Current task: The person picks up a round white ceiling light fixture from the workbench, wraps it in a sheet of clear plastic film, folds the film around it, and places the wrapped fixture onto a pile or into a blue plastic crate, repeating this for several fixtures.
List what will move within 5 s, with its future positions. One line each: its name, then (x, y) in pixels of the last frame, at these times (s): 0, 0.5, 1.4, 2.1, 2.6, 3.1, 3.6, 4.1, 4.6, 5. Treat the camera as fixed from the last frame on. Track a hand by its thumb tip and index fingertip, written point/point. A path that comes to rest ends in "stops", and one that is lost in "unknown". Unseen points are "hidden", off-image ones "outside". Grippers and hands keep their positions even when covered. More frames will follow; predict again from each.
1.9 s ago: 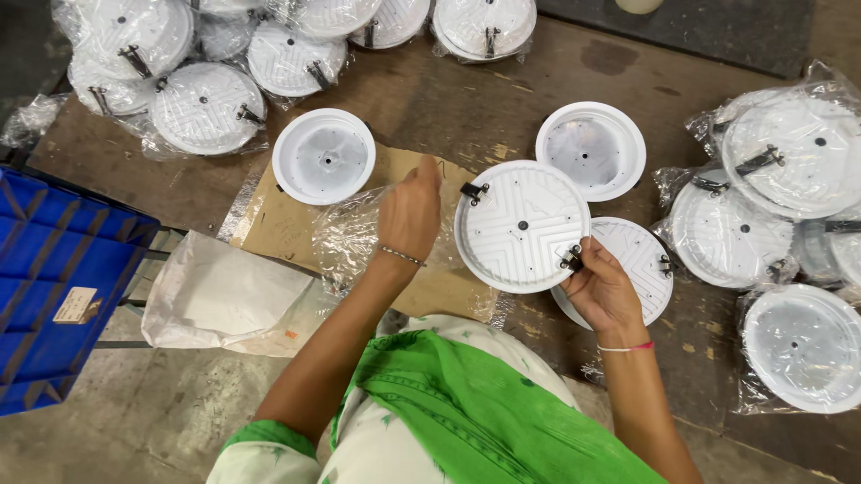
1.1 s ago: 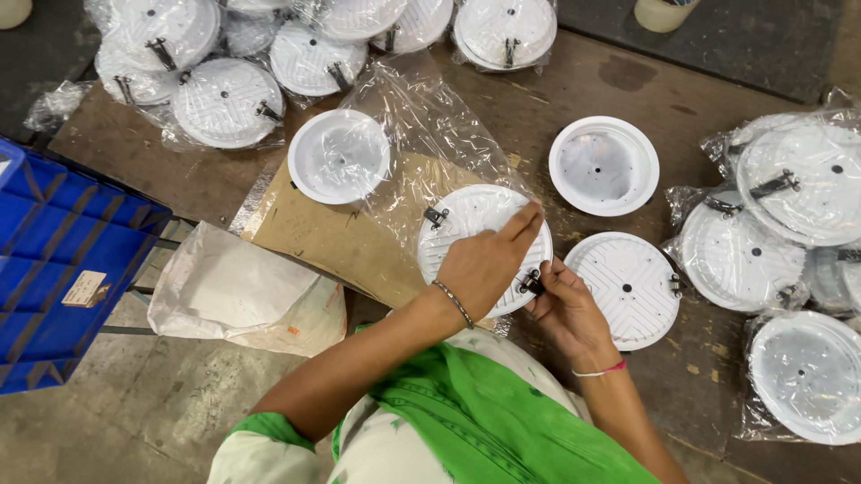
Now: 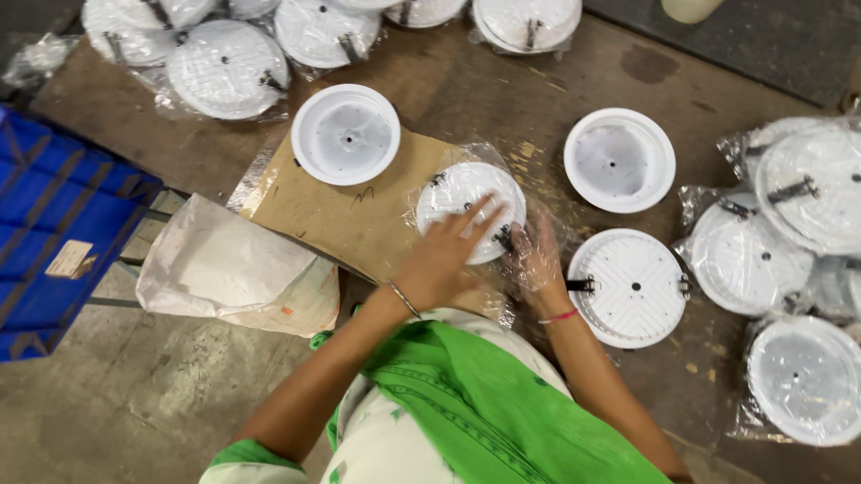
round white ceiling light fixture: (470, 211) (469, 205) (474, 272) (478, 278) (479, 290) (494, 290) (497, 288) (495, 287) (492, 286) (482, 289)
clear plastic film bag: (482, 215) (485, 205) (479, 248) (476, 259) (475, 271) (495, 277) (499, 279) (496, 281) (493, 278) (482, 281)
left hand: (488, 291)/(509, 212) (491, 270)/(514, 240) (441, 193)/(460, 193) (452, 210)/(469, 199) (459, 230)/(451, 220) (474, 267)/(486, 240) (509, 304)/(498, 252) (502, 287)/(486, 232) (490, 253)/(495, 242) (481, 250)/(472, 244)
right hand: (514, 229)/(521, 211) (533, 243)/(557, 207) (516, 236)/(505, 222) (499, 256)/(492, 233) (491, 264)/(490, 248) (503, 265)/(493, 246) (515, 258)/(494, 241) (505, 255)/(491, 238) (507, 254)/(494, 243) (506, 258)/(491, 247)

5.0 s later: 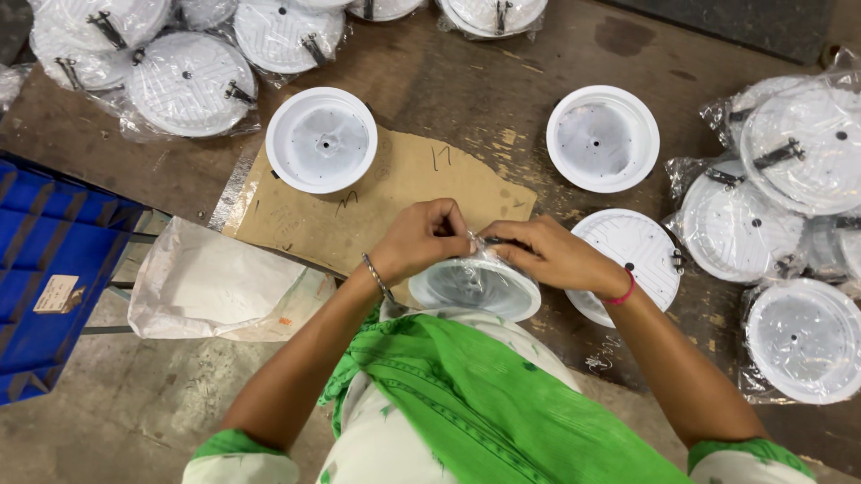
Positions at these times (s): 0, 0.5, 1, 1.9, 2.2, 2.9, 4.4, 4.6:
round white ceiling light fixture: (474, 286) (468, 279) (486, 253) (232, 146) outside outside stops
clear plastic film bag: (474, 278) (468, 273) (486, 253) (232, 146) outside outside stops
left hand: (470, 247)/(461, 241) (473, 234)/(474, 227) (419, 211)/(423, 199) (209, 185)/(220, 165) (21, 92)/(12, 78) outside (311, 288)/(304, 301) (292, 281)/(284, 289)
right hand: (496, 253)/(479, 242) (483, 256)/(488, 239) (519, 209)/(510, 189) (309, 150)/(309, 138) (311, 165)/(304, 171) (333, 195)/(330, 196) (292, 239)/(273, 205) (287, 246)/(267, 213)

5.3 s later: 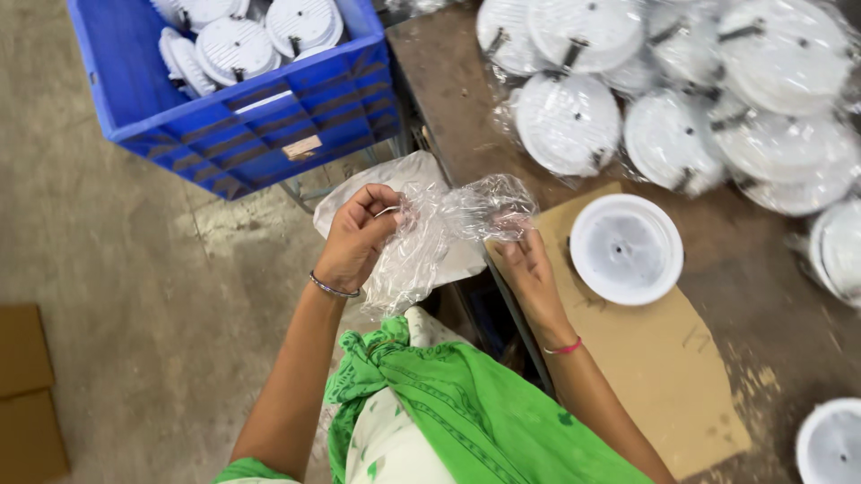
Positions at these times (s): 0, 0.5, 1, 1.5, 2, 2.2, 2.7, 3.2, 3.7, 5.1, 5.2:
round white ceiling light fixture: (626, 249) (626, 249) (626, 249) (626, 249) (626, 249) (626, 249) (626, 249) (626, 249) (693, 267) (629, 398) (639, 396)
clear plastic film bag: (444, 231) (565, 250) (644, 397) (623, 407) (608, 367) (602, 361) (606, 383) (601, 353) (577, 313) (590, 283) (597, 285)
left hand: (397, 220)/(395, 201) (485, 206)/(502, 191) (603, 338)/(664, 298) (597, 344)/(611, 299) (550, 317)/(548, 304) (545, 306)/(538, 297) (625, 369)/(651, 331) (664, 478)/(672, 401) (598, 397)/(643, 355) (660, 356)/(673, 345) (665, 372)/(686, 357)
right hand: (504, 248)/(511, 215) (667, 315)/(669, 311) (663, 408)/(653, 383) (607, 415)/(629, 376) (589, 357)/(643, 322) (601, 396)/(630, 370) (579, 445)/(624, 404) (675, 331)/(670, 300) (700, 315)/(700, 301) (666, 444)/(656, 424) (669, 437)/(658, 423)

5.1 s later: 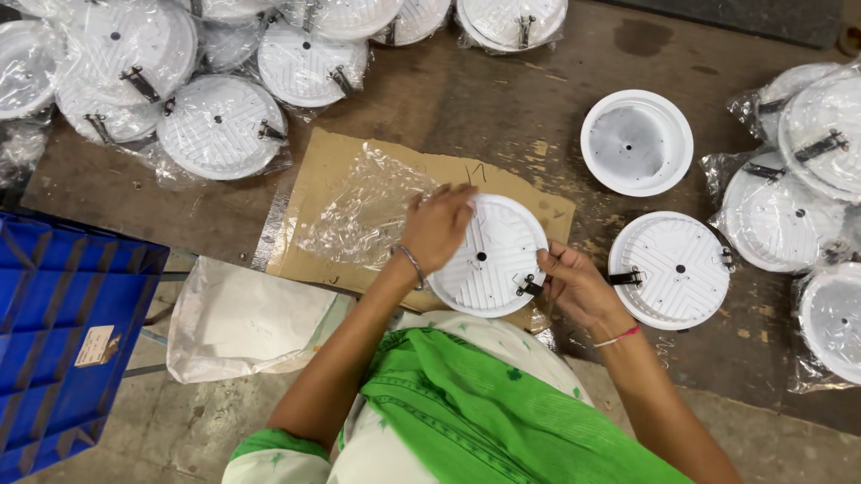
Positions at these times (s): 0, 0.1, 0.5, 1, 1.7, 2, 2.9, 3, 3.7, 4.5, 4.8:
round white ceiling light fixture: (484, 255) (490, 247) (475, 229) (458, 217) (454, 214) (465, 263) (467, 285) (469, 286) (475, 293) (489, 290) (486, 291)
clear plastic film bag: (377, 212) (383, 208) (434, 214) (459, 216) (471, 211) (469, 236) (464, 268) (467, 270) (472, 277) (488, 279) (486, 280)
left hand: (469, 207)/(474, 189) (483, 214)/(489, 188) (544, 236)/(553, 208) (519, 308)/(520, 230) (446, 230)/(455, 208) (430, 218)/(433, 202) (426, 208)/(464, 206) (431, 213)/(466, 210) (465, 251)/(466, 230) (506, 314)/(481, 257) (480, 255)/(473, 242)
right hand: (544, 253)/(530, 247) (543, 247)/(531, 245) (541, 241)/(532, 238) (531, 210)/(515, 208) (613, 200)/(596, 190) (520, 213)/(506, 204) (483, 264)/(471, 240) (484, 262)/(472, 244) (496, 260)/(494, 250) (500, 251)/(479, 241) (499, 256)/(484, 247)

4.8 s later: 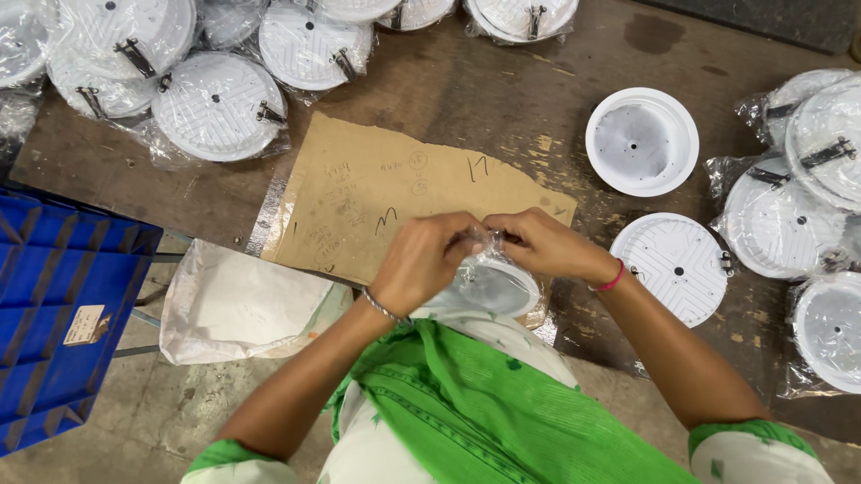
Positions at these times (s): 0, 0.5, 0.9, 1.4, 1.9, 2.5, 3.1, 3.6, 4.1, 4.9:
round white ceiling light fixture: (484, 284) (489, 285) (485, 286) (480, 282) (317, 198) (12, 65) (38, 33) outside hidden hidden
clear plastic film bag: (484, 273) (489, 277) (484, 279) (480, 282) (317, 198) (3, 67) (33, 31) outside hidden hidden
left hand: (480, 247)/(473, 234) (469, 268)/(487, 246) (475, 268)/(476, 249) (479, 243)/(467, 221) (266, 233)/(300, 217) (3, 89)/outside (16, 29)/outside (47, 85)/outside (313, 235)/(294, 210) (563, 271)/(553, 238)
right hand: (498, 249)/(484, 240) (505, 248)/(486, 239) (504, 248)/(481, 240) (492, 248)/(478, 215) (366, 220)/(320, 214) (357, 181)/(351, 146) (362, 182)/(356, 149) (352, 187)/(345, 154) (432, 258)/(434, 231) (704, 292)/(709, 280)

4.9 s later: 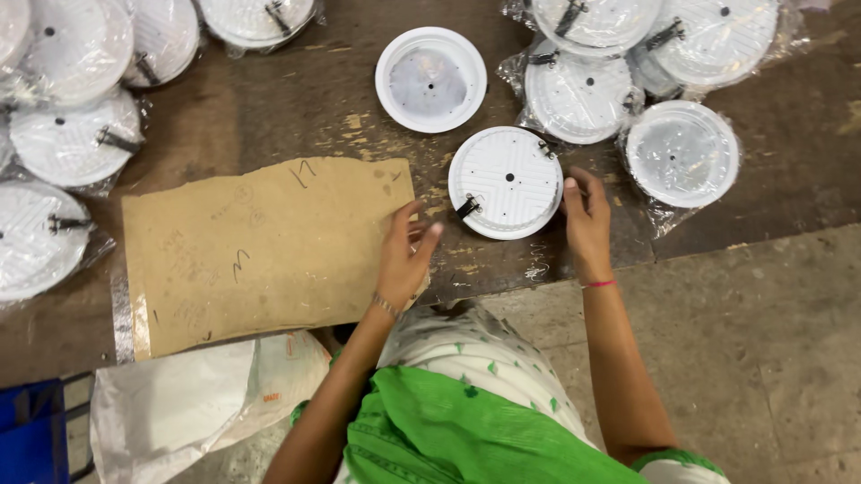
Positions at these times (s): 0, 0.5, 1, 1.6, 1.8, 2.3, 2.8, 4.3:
round white ceiling light fixture: (506, 181) (390, 181) (301, 160) (359, 132) stops
left hand: (438, 229)/(419, 203) (361, 192)/(334, 174) (275, 166)/(231, 159) (242, 371)/(219, 375) (243, 372)/(235, 380) (276, 365)/(280, 365) (268, 345)/(260, 362) (398, 307)/(401, 294)
right hand: (569, 184)/(572, 171) (443, 179)/(449, 168) (366, 156)/(370, 148) (247, 322)/(204, 276) (257, 319)/(215, 275) unknown

